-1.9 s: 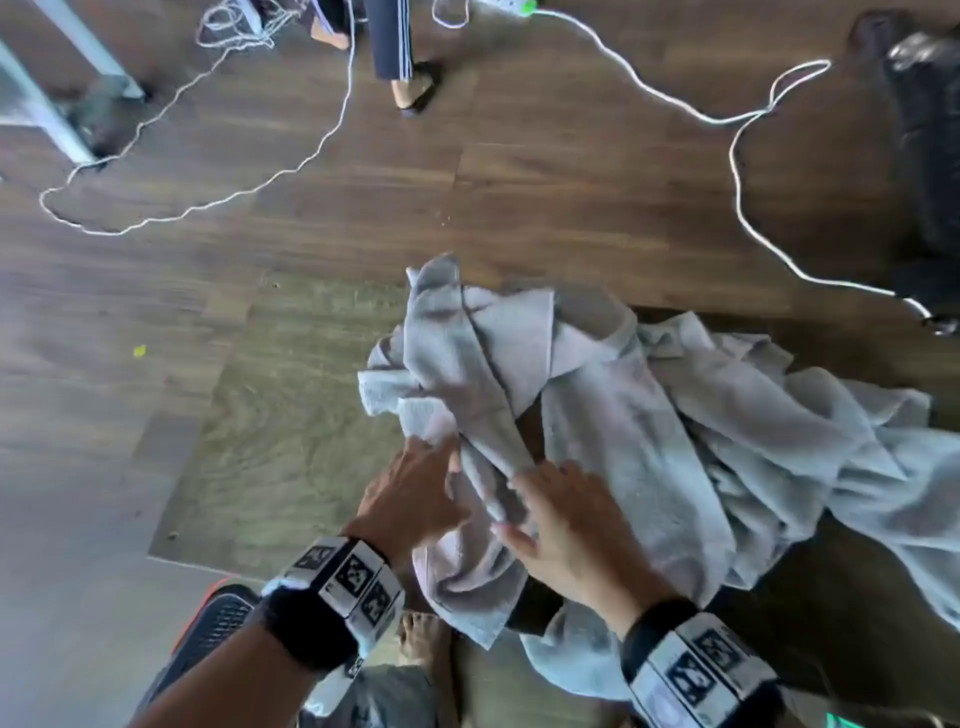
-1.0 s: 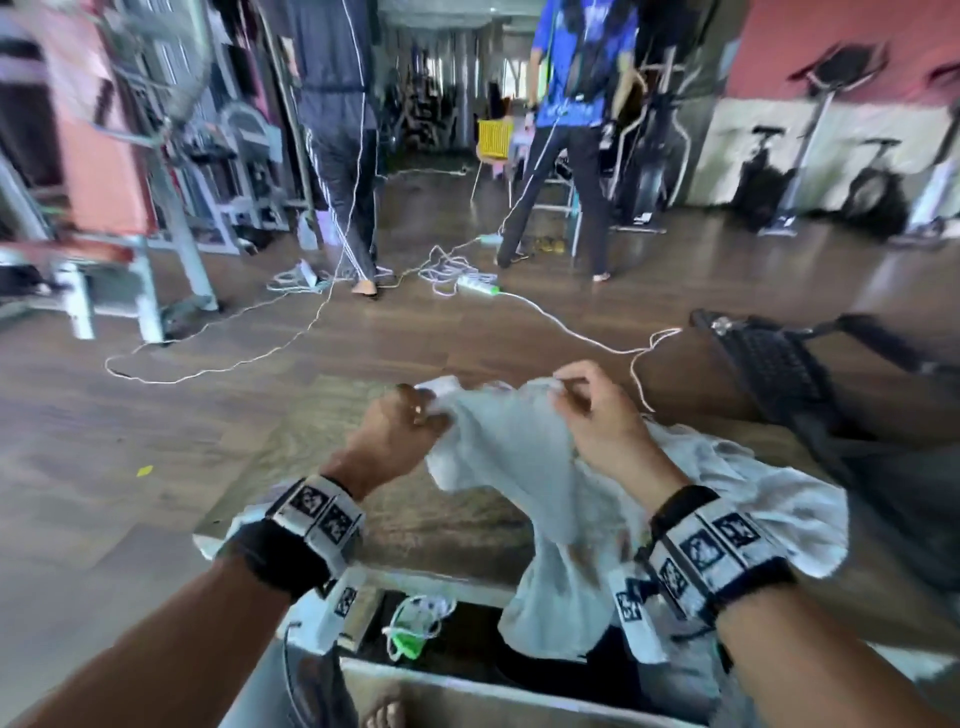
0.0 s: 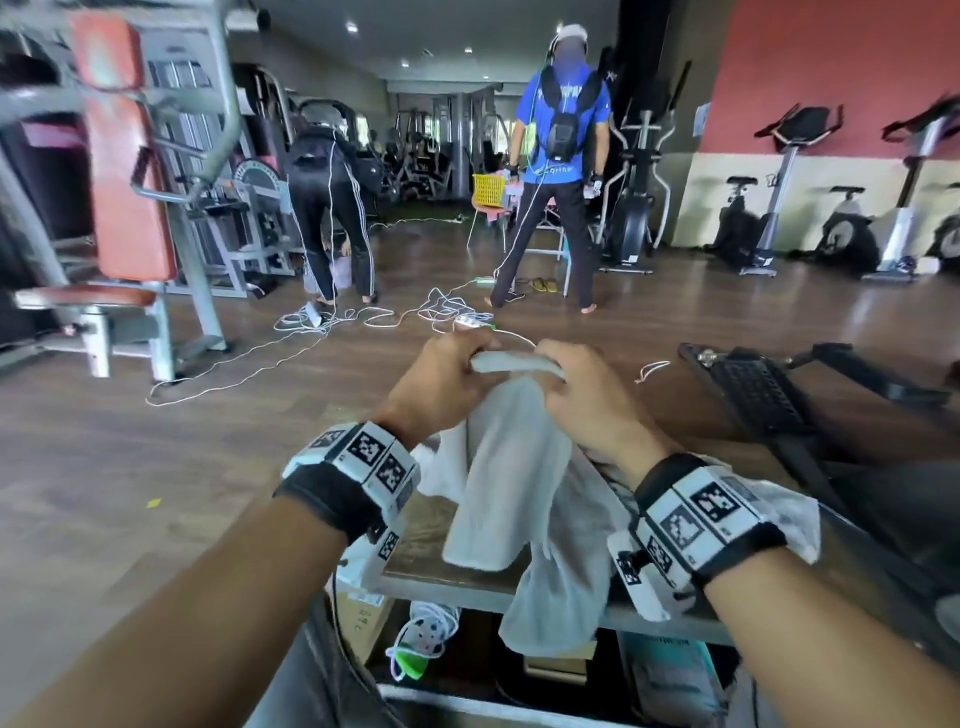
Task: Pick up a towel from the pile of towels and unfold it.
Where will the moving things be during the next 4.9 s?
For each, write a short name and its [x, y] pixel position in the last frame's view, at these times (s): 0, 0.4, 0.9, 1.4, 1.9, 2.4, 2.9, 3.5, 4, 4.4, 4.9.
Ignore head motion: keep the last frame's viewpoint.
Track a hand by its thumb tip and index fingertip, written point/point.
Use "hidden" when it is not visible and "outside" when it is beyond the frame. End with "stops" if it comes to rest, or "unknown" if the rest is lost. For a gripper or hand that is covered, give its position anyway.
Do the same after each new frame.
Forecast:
grey towel with checkered stripe: [507, 458] [549, 431] [561, 394] [470, 424] [488, 430] [525, 438] [552, 434] [559, 507] [540, 506] [505, 561] [495, 381]
left hand: [503, 375]/[495, 375] [485, 332]/[477, 351] [436, 384]/[438, 387] [484, 363]/[484, 371] [488, 375]/[477, 383] [527, 385]/[511, 397] [543, 402]/[525, 407] [505, 466]/[499, 476] [522, 467]/[514, 484] [481, 531]/[478, 536] [474, 349]/[474, 361]
right hand: [542, 378]/[539, 383] [549, 375]/[563, 318] [593, 287]/[590, 289] [494, 389]/[497, 362] [498, 382]/[494, 355] [539, 373]/[537, 361] [600, 377]/[578, 372] [625, 490]/[633, 502] [568, 483]/[559, 484] [529, 534]/[527, 540] [518, 351]/[513, 356]

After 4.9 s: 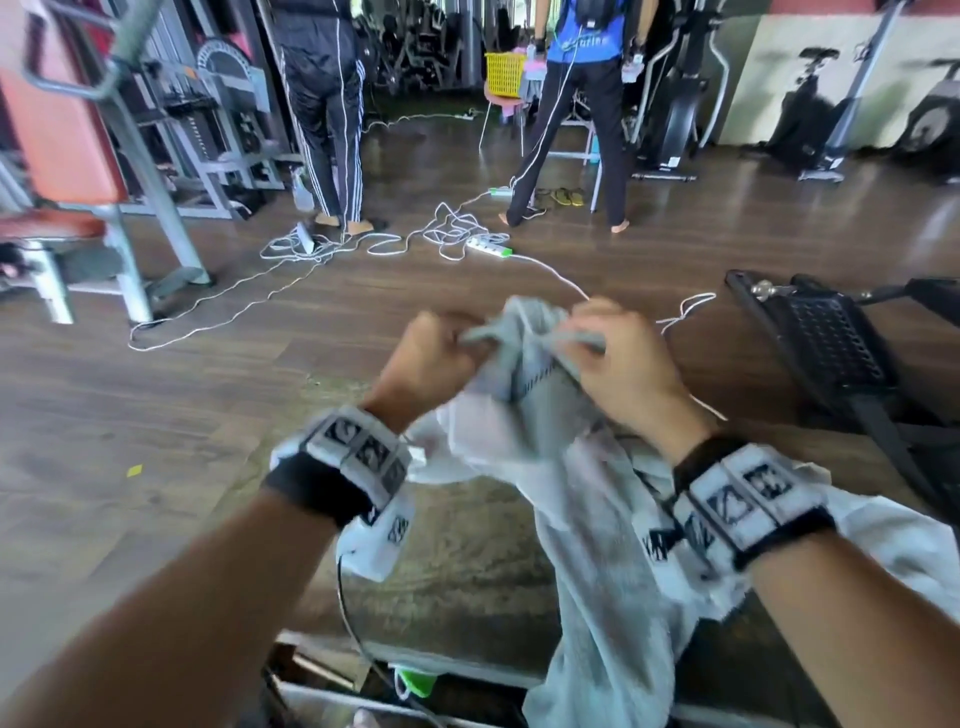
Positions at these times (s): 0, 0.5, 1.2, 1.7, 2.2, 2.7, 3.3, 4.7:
grey towel with checkered stripe: [522, 393] [453, 282] [418, 335] [418, 421] [450, 625] [421, 504] [435, 522] [435, 570]
left hand: [490, 343]/[489, 358] [351, 211]/[374, 217] [301, 312]/[314, 303] [249, 401]/[244, 444] [287, 591]/[291, 610] [306, 410]/[298, 420] [344, 447]/[340, 440] [253, 469]/[243, 459]
right hand: [559, 346]/[550, 355] [564, 233]/[556, 235] [534, 305]/[525, 310] [601, 360]/[595, 364] [617, 535]/[609, 545] [518, 373]/[519, 382] [489, 423]/[474, 422] [612, 436]/[625, 450]

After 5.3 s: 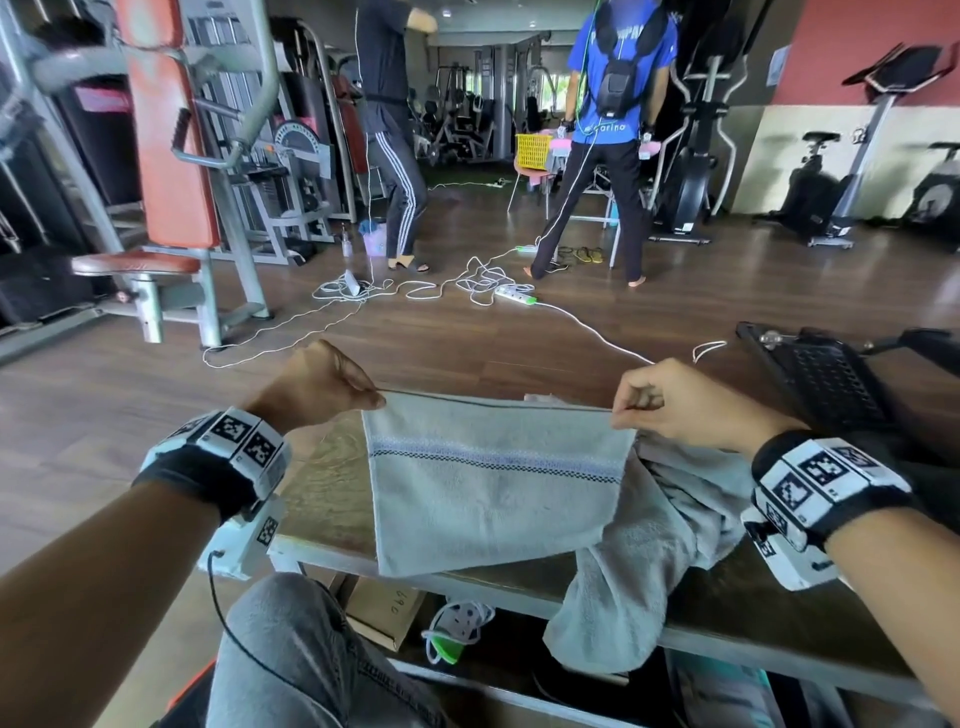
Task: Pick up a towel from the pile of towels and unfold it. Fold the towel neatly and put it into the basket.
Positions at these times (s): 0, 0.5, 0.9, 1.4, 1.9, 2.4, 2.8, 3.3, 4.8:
grey towel with checkered stripe: [492, 480] [501, 468] [524, 374] [550, 526] [542, 527] [537, 529] [548, 461] [569, 531] [572, 534]
left hand: [383, 406]/[380, 397] [386, 398]/[376, 381] [402, 277]/[410, 280] [435, 520]/[443, 525] [442, 487]/[444, 490] [450, 496]/[451, 486] [460, 432]/[454, 429] [476, 560]/[447, 565] [473, 542]/[458, 552]
right hand: [609, 426]/[619, 425] [617, 408]/[614, 398] [654, 286]/[651, 297] [678, 561]/[690, 566] [633, 472]/[628, 478] [611, 482]/[610, 487] [650, 428]/[643, 429] [680, 569]/[689, 568] [695, 568]/[700, 557]

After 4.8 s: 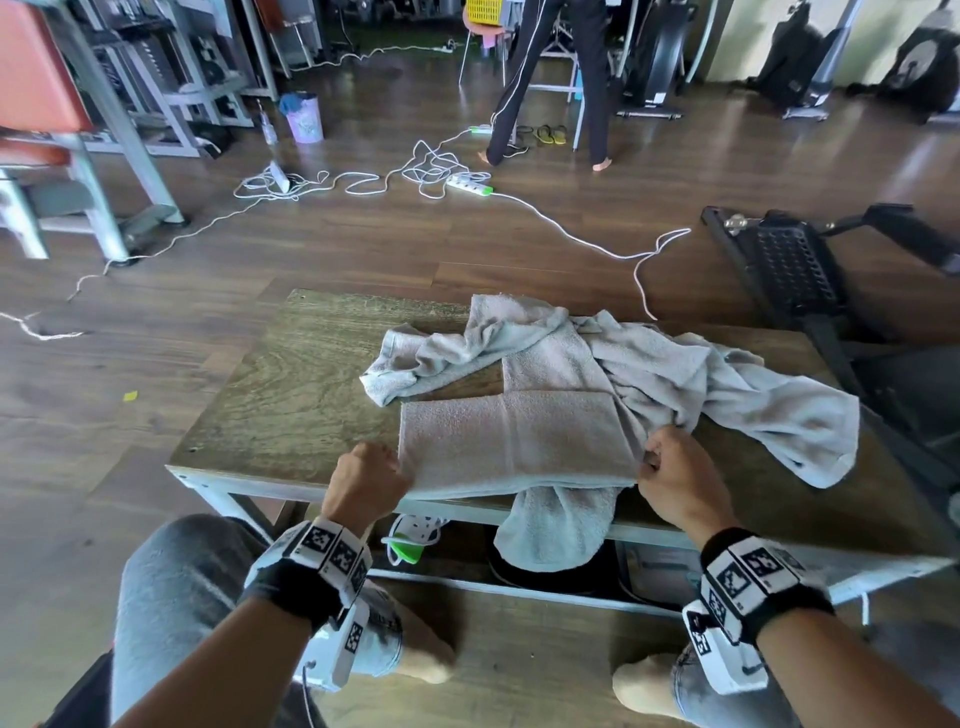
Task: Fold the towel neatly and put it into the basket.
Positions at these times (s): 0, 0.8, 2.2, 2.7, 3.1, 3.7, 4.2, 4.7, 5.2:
grey towel with checkered stripe: [518, 443] [514, 442] [512, 444] [590, 445] [587, 437] [577, 431] [572, 434] [568, 428] [584, 389]
left hand: [412, 459]/[396, 471] [512, 432]/[506, 395] [434, 435]/[413, 437] [590, 412]/[574, 401] [571, 491]/[571, 447] [553, 478]/[549, 457] [554, 434]/[534, 435] [564, 431]/[557, 438] [575, 396]/[564, 375]
right hand: [643, 466]/[648, 454] [520, 431]/[518, 400] [564, 444]/[581, 406] [616, 411]/[606, 427] [620, 436]/[624, 414] [616, 435]/[620, 405] [586, 437]/[591, 397] [587, 459]/[587, 408] [631, 360]/[622, 361]

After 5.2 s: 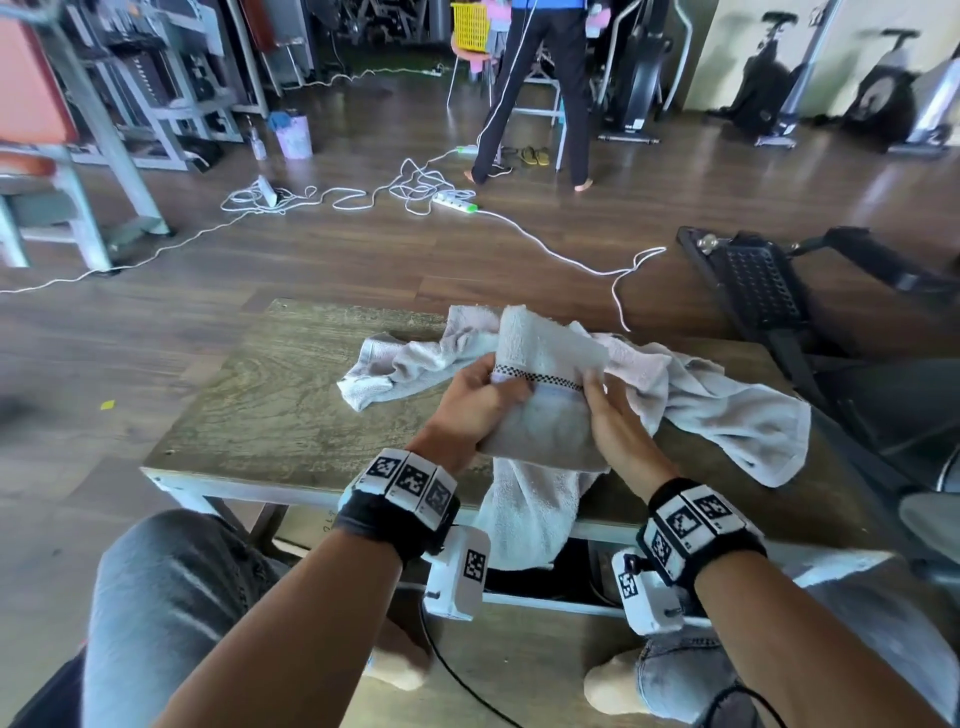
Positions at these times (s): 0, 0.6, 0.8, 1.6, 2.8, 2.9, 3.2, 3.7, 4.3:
grey towel with checkered stripe: [546, 390] [418, 454] [324, 469] outside outside outside outside outside outside
left hand: [535, 395]/[528, 376] [361, 403]/[379, 423] [255, 413]/[283, 432] outside outside outside outside outside outside
right hand: [589, 363]/[584, 365] [476, 394]/[501, 354] [398, 394]/[415, 346] [100, 482]/[74, 473] outside outside outside outside outside

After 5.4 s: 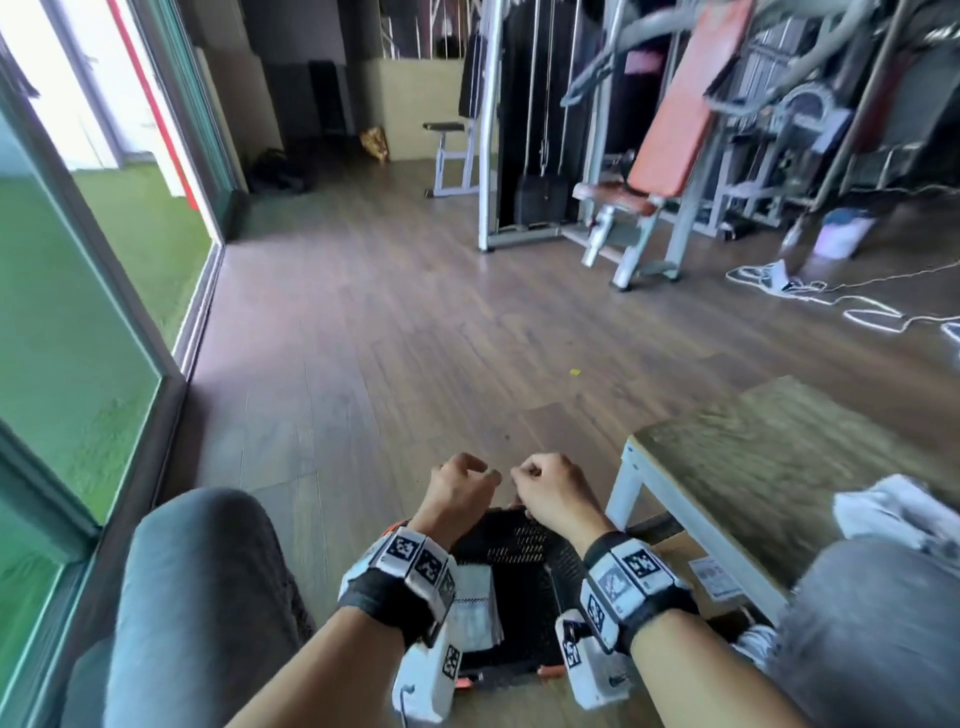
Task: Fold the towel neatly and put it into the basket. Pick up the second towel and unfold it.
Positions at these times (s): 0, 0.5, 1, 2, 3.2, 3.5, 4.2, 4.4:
plain light grey towel: [900, 513] [900, 513] [900, 513] [900, 513] outside outside outside outside
left hand: [501, 471]/[494, 472] [590, 443]/[585, 442] [752, 479]/[755, 483] [939, 582]/[951, 548] outside outside outside outside
right hand: [514, 473]/[513, 491] [608, 456]/[600, 478] [796, 496]/[774, 496] outside outside outside outside outside

